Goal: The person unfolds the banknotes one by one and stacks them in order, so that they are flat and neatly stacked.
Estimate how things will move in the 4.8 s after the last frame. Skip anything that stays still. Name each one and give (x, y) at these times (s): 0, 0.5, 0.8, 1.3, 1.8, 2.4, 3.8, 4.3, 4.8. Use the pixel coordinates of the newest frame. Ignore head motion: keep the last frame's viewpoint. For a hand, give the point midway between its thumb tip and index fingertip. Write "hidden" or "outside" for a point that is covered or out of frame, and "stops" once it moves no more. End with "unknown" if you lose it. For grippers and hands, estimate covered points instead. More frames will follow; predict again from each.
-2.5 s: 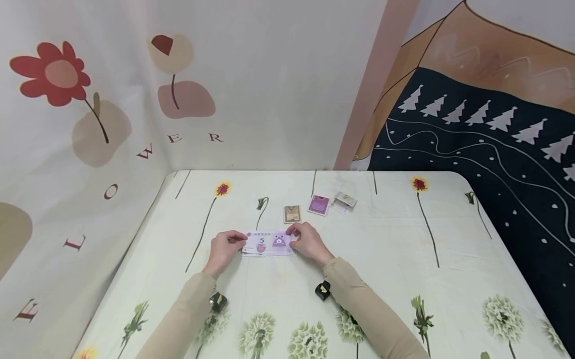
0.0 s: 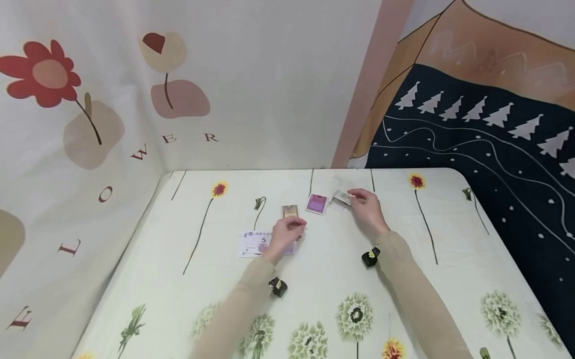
grey-green banknote: (341, 199) (338, 200) (336, 198) (338, 198) (338, 200) (338, 201) (330, 207) (323, 209) (310, 213)
left hand: (297, 227) (314, 223) (321, 220) (332, 214) (332, 207) (332, 204) (311, 204) (297, 206) (281, 209)
right hand: (343, 195) (335, 198) (334, 200) (336, 202) (337, 203) (337, 203) (334, 204) (336, 201) (324, 211)

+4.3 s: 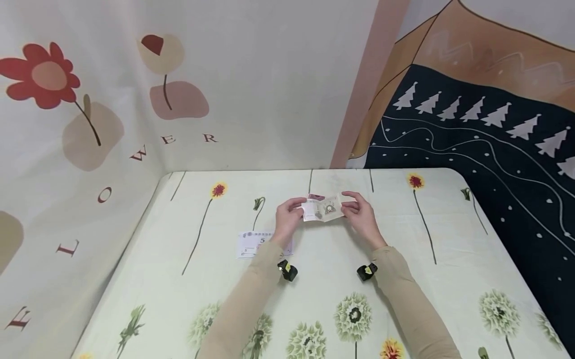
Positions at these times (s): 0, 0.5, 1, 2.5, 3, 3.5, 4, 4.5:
grey-green banknote: (322, 209) (307, 213) (296, 219) (256, 239) (256, 239) (264, 241) stops
left hand: (296, 206) (280, 209) (269, 214) (229, 238) (230, 237) (237, 239) (231, 239) (228, 240)
right hand: (335, 201) (323, 211) (312, 218) (274, 237) stops

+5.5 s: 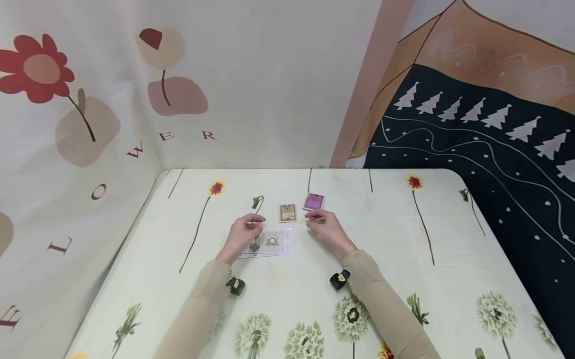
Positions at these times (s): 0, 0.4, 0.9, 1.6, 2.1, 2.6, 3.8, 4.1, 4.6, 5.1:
magenta banknote: (314, 201) (313, 202) (312, 203) (314, 202) (314, 202) (314, 204) (318, 200) (318, 207) (319, 217) (316, 220)
left hand: (255, 225) (272, 223) (289, 221) (300, 215) (304, 212) (304, 203) (308, 197) (309, 201) (311, 208) (300, 208)
right hand: (299, 221) (307, 213) (310, 204) (308, 203) (309, 204) (310, 204) (311, 205) (311, 210) (313, 214) (318, 207)

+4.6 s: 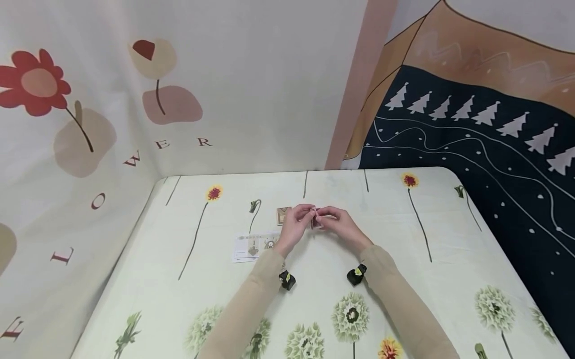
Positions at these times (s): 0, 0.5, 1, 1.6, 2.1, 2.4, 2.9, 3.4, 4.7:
magenta banknote: (315, 218) (312, 222) (309, 224) (299, 227) (290, 229) (282, 230) (269, 234) (259, 242) (259, 244)
left hand: (307, 209) (297, 210) (290, 215) (280, 222) (268, 227) (260, 228) (247, 232) (233, 239) (230, 243)
right hand: (309, 216) (314, 209) (311, 220) (304, 222) (297, 225) (289, 226) (277, 232) (269, 240) (267, 242)

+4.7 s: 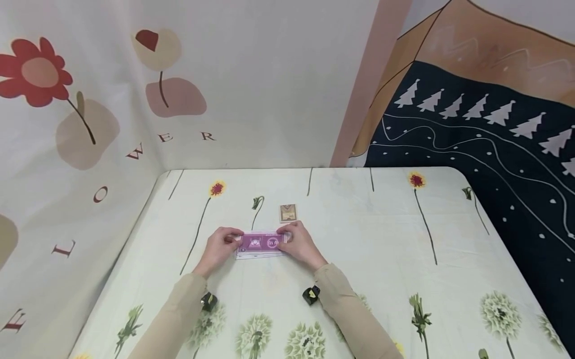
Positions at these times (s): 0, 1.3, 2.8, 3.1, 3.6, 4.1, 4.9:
brown banknote: (288, 212) (288, 213) (295, 216) (296, 216) (298, 211) (301, 212) (308, 218)
left hand: (232, 240) (256, 224) (282, 217) (283, 215) (289, 209) (293, 209) (289, 214)
right hand: (270, 240) (281, 216) (285, 216) (285, 216) (291, 215) (294, 212) (304, 208)

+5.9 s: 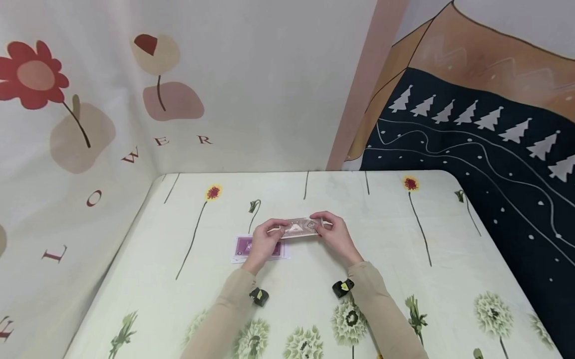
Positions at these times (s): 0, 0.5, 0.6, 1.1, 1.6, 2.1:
brown banknote: (300, 227) (294, 230) (292, 230) (273, 238) (263, 243) (261, 246)
left hand: (278, 228) (270, 229) (268, 229) (249, 236) (236, 241) (230, 244)
right hand: (306, 223) (299, 225) (297, 226) (282, 237) (273, 240) (269, 243)

